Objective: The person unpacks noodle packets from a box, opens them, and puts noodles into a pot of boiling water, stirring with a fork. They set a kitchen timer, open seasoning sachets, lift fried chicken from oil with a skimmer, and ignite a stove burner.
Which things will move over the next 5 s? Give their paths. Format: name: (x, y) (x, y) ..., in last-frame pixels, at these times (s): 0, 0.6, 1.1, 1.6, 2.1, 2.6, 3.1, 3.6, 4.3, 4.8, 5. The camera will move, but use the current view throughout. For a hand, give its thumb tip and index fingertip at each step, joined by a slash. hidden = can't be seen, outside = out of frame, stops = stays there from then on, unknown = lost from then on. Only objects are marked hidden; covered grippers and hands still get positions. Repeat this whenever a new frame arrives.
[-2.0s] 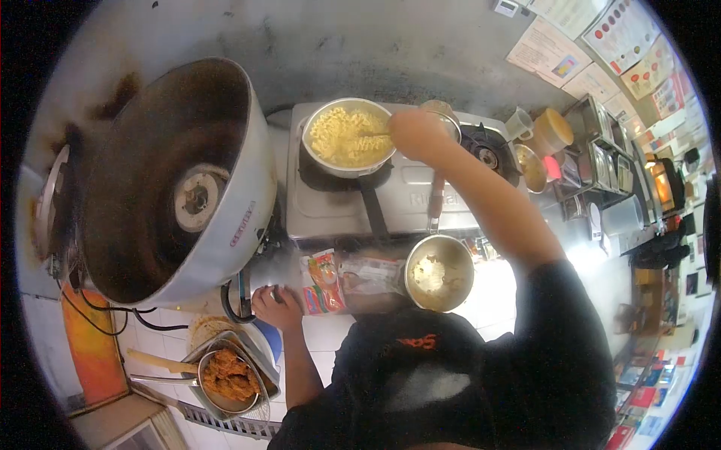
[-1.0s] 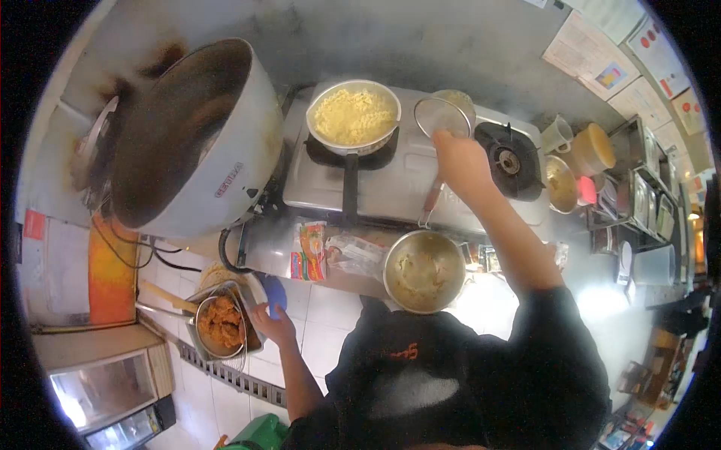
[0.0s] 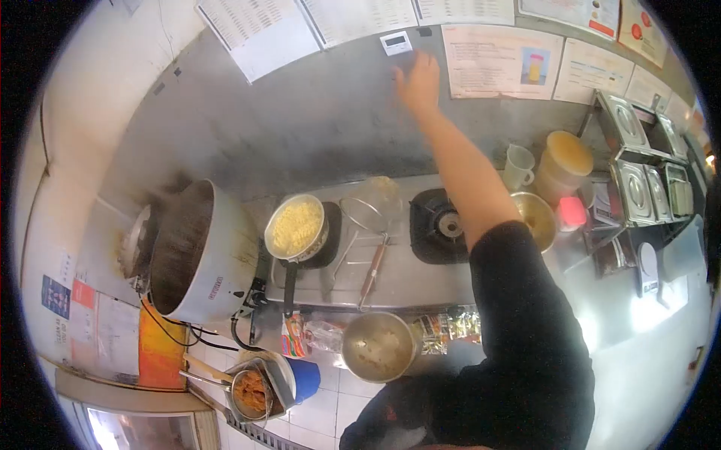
white digital kitchen timer: (395, 43) (299, 190) (347, 329) (389, 325) (384, 324) (396, 142) hidden hidden hidden hidden hidden
black and silver foil seasoning sachets: hidden hidden hidden hidden hidden hidden hidden (438, 316) (467, 325) (453, 393) (484, 393)
left hand: (344, 418)/(333, 417) (267, 394)/(253, 392) (356, 392)/(304, 297) (406, 375)/(337, 291) (416, 375)/(338, 307) (250, 406)/(194, 361) outside (257, 408)/(237, 400) (315, 391)/(308, 375) (432, 401)/(432, 390) (470, 399)/(467, 395)
right hand: (397, 71)/(414, 54) (277, 228)/(286, 179) (344, 358)/(322, 319) (386, 360)/(369, 326) (381, 371)/(361, 316) (367, 152)/(404, 133) (395, 51)/(417, 45) (408, 109)/(425, 89) (476, 334)/(480, 331) (469, 391)/(466, 372) (488, 407)/(492, 388)

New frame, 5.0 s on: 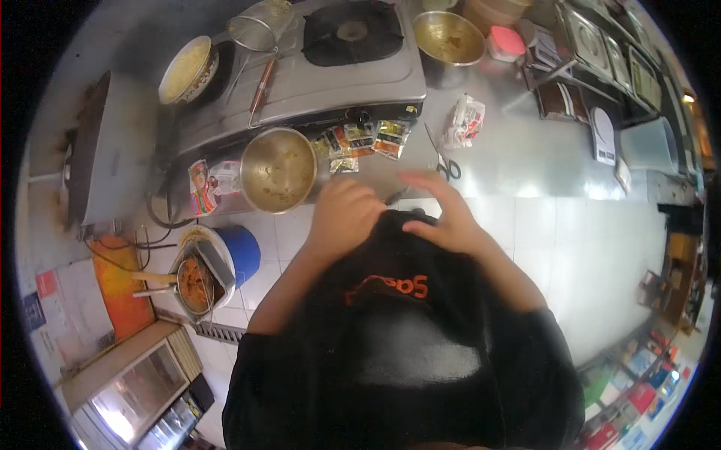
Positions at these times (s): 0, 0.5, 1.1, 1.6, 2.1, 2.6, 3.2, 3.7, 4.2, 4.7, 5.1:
black and silver foil seasoning sachets: (394, 197) (505, 195) (540, 166) (498, 218) (467, 202) (593, 185) (594, 210) (559, 189) (525, 168) (360, 320) (283, 429)
black and silver foil seasoning sachet: hidden (341, 147) (357, 144) (444, 171) hidden hidden hidden hidden hidden hidden hidden
left hand: (380, 211)/(376, 207) (361, 173)/(346, 160) (346, 150)/(347, 163) (420, 170)/(420, 170) (453, 203)/(446, 201) (376, 157)/(368, 147) (380, 152)/(373, 132) (400, 156)/(389, 153) (366, 129)/(363, 132) (346, 316)/(343, 308) (280, 422)/(275, 422)
right hand: (404, 220)/(404, 189) (500, 183)/(506, 180) (543, 163)/(545, 171) (490, 217)/(489, 202) (471, 204)/(476, 190) (583, 180)/(583, 188) (585, 192)/(582, 195) (559, 173)/(561, 181) (525, 174)/(524, 174) (348, 306)/(351, 292) (282, 427)/(277, 419)

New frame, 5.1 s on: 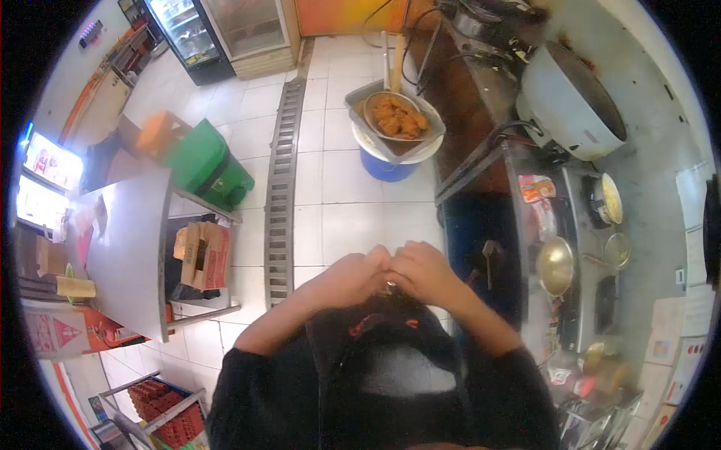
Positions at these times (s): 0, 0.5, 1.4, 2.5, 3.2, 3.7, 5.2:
black and silver foil seasoning sachets: (390, 287) (305, 108) outside outside outside (375, 6) (372, 8)
wire mesh skimmer: hidden hidden outside (483, 2) (506, 33) outside outside
left hand: (388, 277)/(380, 265) (257, 137)/(258, 127) outside outside (376, 4)/(373, 4) stops
right hand: (386, 282)/(398, 274) (312, 89)/(313, 106) outside outside/(455, 1) outside outside outside

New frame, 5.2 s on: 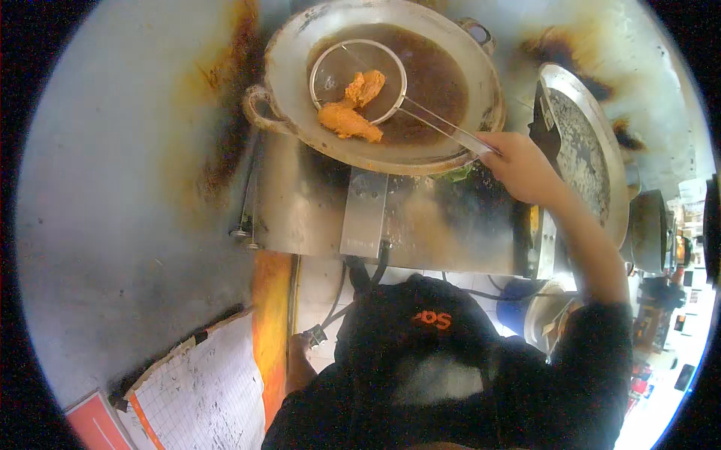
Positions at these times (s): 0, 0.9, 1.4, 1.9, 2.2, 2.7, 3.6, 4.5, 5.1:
wire mesh skimmer: (363, 83) (395, 84) (439, 69) (381, 92) (372, 97) (375, 114) (388, 101) (403, 104) (397, 106)
fried chicken piece: (347, 121) (378, 123) (381, 115) (356, 112) (346, 124) (351, 121) (358, 94) (339, 85) (339, 85)
fried chicken piece: (365, 88) (414, 113) (416, 103) (390, 110) (376, 115) (381, 128) (383, 106) stops
right hand: (488, 155)/(472, 139) (529, 202)/(512, 167) (543, 159)/(530, 132) (500, 167)/(485, 152) (495, 184)/(481, 167) (498, 187)/(482, 178) (479, 164)/(465, 155) (480, 155)/(485, 157) (518, 163)/(506, 165)

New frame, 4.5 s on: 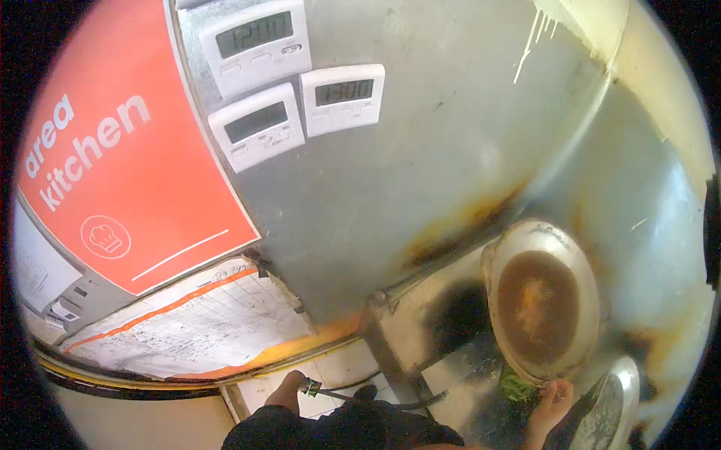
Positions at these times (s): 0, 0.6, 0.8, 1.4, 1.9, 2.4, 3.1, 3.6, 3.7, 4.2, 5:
black and silver foil seasoning sachets: (311, 387) (313, 389) (313, 389) (313, 388) (308, 388) (316, 383) (314, 384) (312, 386) (311, 385) (324, 385) (352, 372)
wire mesh skimmer: (539, 326) (533, 324) (529, 317) (528, 328) (522, 324) (545, 318) (546, 301) (536, 325) (548, 325) (594, 333) hidden
fried chicken piece: (532, 297) (532, 297) (532, 297) (532, 297) (532, 297) (532, 297) (531, 273) (519, 303) (524, 308) (536, 323) (536, 323)
fried chicken piece: (534, 317) (534, 317) (534, 317) (534, 317) (534, 317) (534, 317) (528, 281) (520, 313) (528, 319) (552, 321) (552, 321)
left hand: (307, 389)/(304, 386) (309, 389)/(303, 387) (307, 388)/(302, 387) (306, 388)/(303, 385) (307, 383)/(303, 384) (315, 378)/(309, 380) (312, 379)/(307, 379) (311, 379)/(306, 380) (310, 378)/(305, 379) (315, 387)/(307, 385) (352, 373)/(342, 369)
right hand: (553, 382)/(554, 385) (567, 398)/(559, 397) (569, 397)/(560, 396) (577, 395)/(570, 391) (564, 395)/(560, 393) (557, 378)/(561, 379) (570, 358)/(570, 354) (560, 412)/(563, 406) (560, 414)/(563, 406) (557, 422)/(570, 411) unknown

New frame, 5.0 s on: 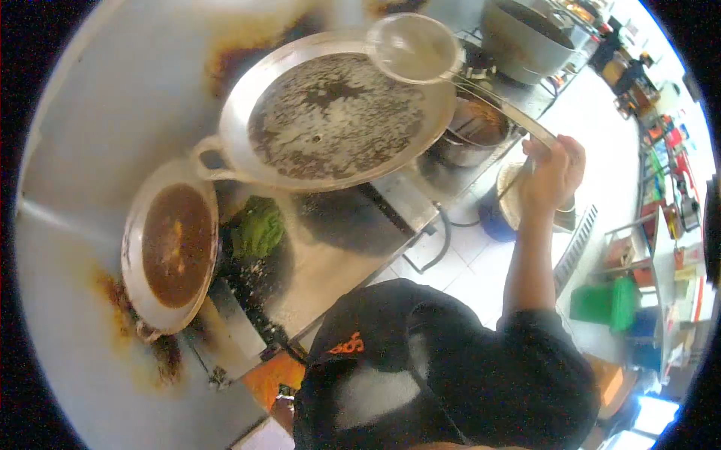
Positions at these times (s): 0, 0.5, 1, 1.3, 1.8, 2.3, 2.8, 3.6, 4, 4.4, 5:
black and silver foil seasoning sachets: (286, 394) (273, 338) (329, 309) (356, 287) (355, 321) (366, 312) (369, 309) (380, 318) (421, 305) (505, 333) (566, 315)
wire mesh skimmer: (416, 51) (473, 110) (466, 111) (468, 117) stops
left hand: (285, 396)/(287, 401) (262, 335)/(263, 337) (315, 313)/(312, 310) (348, 309)/(347, 307) (330, 329)/(322, 324) (263, 362)/(260, 364) (263, 360)/(257, 365) (263, 359)/(260, 364) (299, 345)/(290, 343) (489, 336)/(484, 310) (359, 345)/(358, 342)
right hand: (563, 143)/(560, 135) (536, 170)/(535, 168) (546, 192)/(560, 191) (371, 296)/(360, 270) (373, 316)/(371, 314) (385, 311)/(382, 311) (388, 311)/(383, 311) (398, 319)/(395, 317) (429, 311)/(432, 307) (514, 323)/(516, 326) (571, 304)/(571, 308)

